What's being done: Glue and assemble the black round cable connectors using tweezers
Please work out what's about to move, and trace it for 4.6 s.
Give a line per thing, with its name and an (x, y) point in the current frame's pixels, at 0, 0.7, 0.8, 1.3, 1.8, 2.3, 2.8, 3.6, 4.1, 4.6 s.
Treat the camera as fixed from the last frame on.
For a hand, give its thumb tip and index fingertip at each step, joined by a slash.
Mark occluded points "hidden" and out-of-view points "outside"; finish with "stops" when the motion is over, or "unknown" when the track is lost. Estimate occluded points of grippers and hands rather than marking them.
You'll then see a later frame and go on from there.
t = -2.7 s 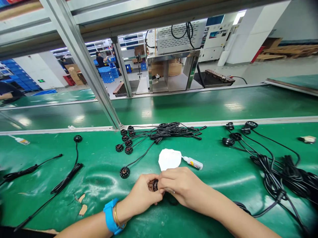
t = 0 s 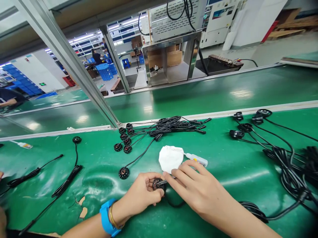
black round connector with cable: (158, 184) (158, 187) (159, 187) (158, 186) (159, 185) (158, 186) (157, 187) (160, 189) (159, 188) (153, 179)
metal tweezers: (165, 182) hidden hidden hidden (167, 183) (184, 179) (176, 186) (188, 186) (187, 175) (219, 151)
left hand: (163, 194)/(169, 180) (164, 197)/(167, 194) (163, 198)/(168, 194) (165, 195)/(169, 186) (163, 196)/(168, 188) (166, 198)/(171, 189) (162, 201)/(169, 196) (165, 199)/(171, 191) (164, 198)/(169, 186) (160, 186)/(160, 175)
right hand: (176, 182)/(166, 175) (171, 189)/(165, 182) (169, 188)/(166, 184) (172, 187)/(169, 187) (177, 177)/(173, 178) (182, 182)/(176, 184) (175, 189)/(168, 193) (180, 187)/(176, 192) (187, 172)/(180, 174) (193, 151)/(191, 152)

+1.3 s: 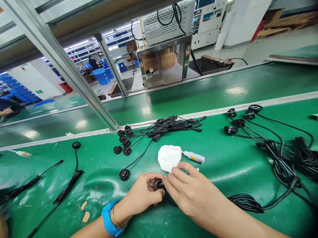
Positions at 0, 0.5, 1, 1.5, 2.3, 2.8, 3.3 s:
black round connector with cable: (158, 185) (159, 185) (158, 185) (157, 186) (160, 188) (160, 187) (153, 179)
metal tweezers: hidden (167, 182) (181, 175) (174, 182) (185, 182) (184, 172) (214, 147)
left hand: (165, 194)/(170, 185) (164, 195)/(168, 186) (166, 196)/(171, 187) (163, 199)/(170, 194) (166, 197)/(171, 189) (165, 197)/(169, 185) (160, 185)/(160, 175)
right hand: (171, 185)/(169, 185) (176, 175)/(172, 176) (179, 178)/(174, 180) (173, 185)/(167, 190) (178, 184)/(174, 188) (184, 169)/(177, 171) (190, 149)/(188, 150)

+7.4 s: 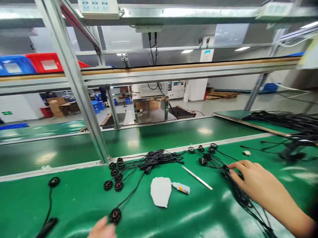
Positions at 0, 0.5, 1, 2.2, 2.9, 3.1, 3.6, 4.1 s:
black round connector with cable: (108, 185) (108, 185) (108, 185) (158, 212) (157, 213) (158, 216) (156, 216) (157, 220)
right hand: (230, 167)/(229, 167) (165, 166)/(161, 166) (150, 164)/(151, 162) (201, 204)/(198, 205) (172, 208)/(166, 205) (172, 208)/(167, 205) (173, 201)/(172, 208) (178, 204)/(169, 202)

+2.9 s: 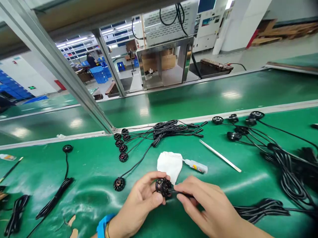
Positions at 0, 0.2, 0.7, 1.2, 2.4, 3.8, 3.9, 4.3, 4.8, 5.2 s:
black round connector with cable: (163, 187) (164, 190) (162, 189) (162, 194) (163, 188) (161, 190) (161, 189) (161, 187) (163, 190) (163, 189)
left hand: (164, 195)/(165, 176) (165, 195)/(168, 177) (161, 187)/(169, 181) (159, 184)/(173, 191) (165, 190)/(170, 176) (170, 197)/(172, 184) (170, 195)/(172, 183) (164, 189)/(166, 175) (164, 193)/(165, 174) (167, 191)/(170, 176)
right hand: (182, 196)/(174, 192) (183, 196)/(175, 192) (185, 189)/(183, 196) (192, 196)/(178, 191) (184, 197)/(178, 197) (176, 197)/(175, 205) (175, 197)/(174, 205) (178, 193)/(178, 203) (177, 193)/(176, 202) (177, 195)/(176, 203)

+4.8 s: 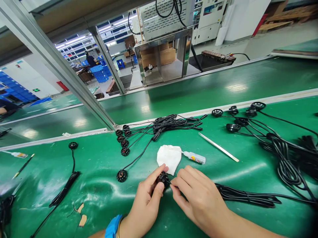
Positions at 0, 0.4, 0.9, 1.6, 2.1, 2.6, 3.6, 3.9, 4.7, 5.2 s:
left hand: (163, 182)/(164, 165) (165, 179)/(169, 167) (162, 177)/(166, 166) (160, 179)/(167, 169) (163, 180)/(164, 166) (163, 179)/(166, 169) (167, 185)/(167, 170) stops
right hand: (175, 181)/(174, 190) (175, 183)/(174, 190) (179, 182)/(175, 186) (183, 197)/(171, 187) (182, 198)/(172, 189) (178, 191)/(171, 188) (178, 183)/(179, 193) stops

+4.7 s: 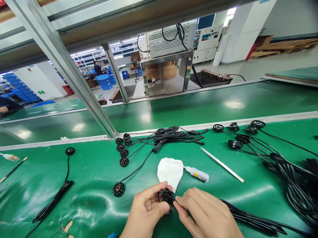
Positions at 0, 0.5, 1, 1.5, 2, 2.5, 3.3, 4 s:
black round connector with cable: (166, 196) (165, 198) (166, 199) (165, 198) (163, 199) (163, 206) (162, 202) (164, 205)
left hand: (170, 204)/(167, 184) (169, 206)/(168, 185) (171, 206)/(170, 186) (167, 205)/(169, 187) (169, 207)/(169, 186) (173, 210)/(172, 197) (170, 207)/(168, 191) (173, 214)/(171, 198)
right hand: (181, 200)/(180, 210) (181, 203)/(180, 214) (182, 203)/(179, 214) (181, 203)/(178, 210) (178, 203)/(176, 208) (177, 211)/(174, 215) (175, 206)/(172, 208) (195, 165)/(196, 169)

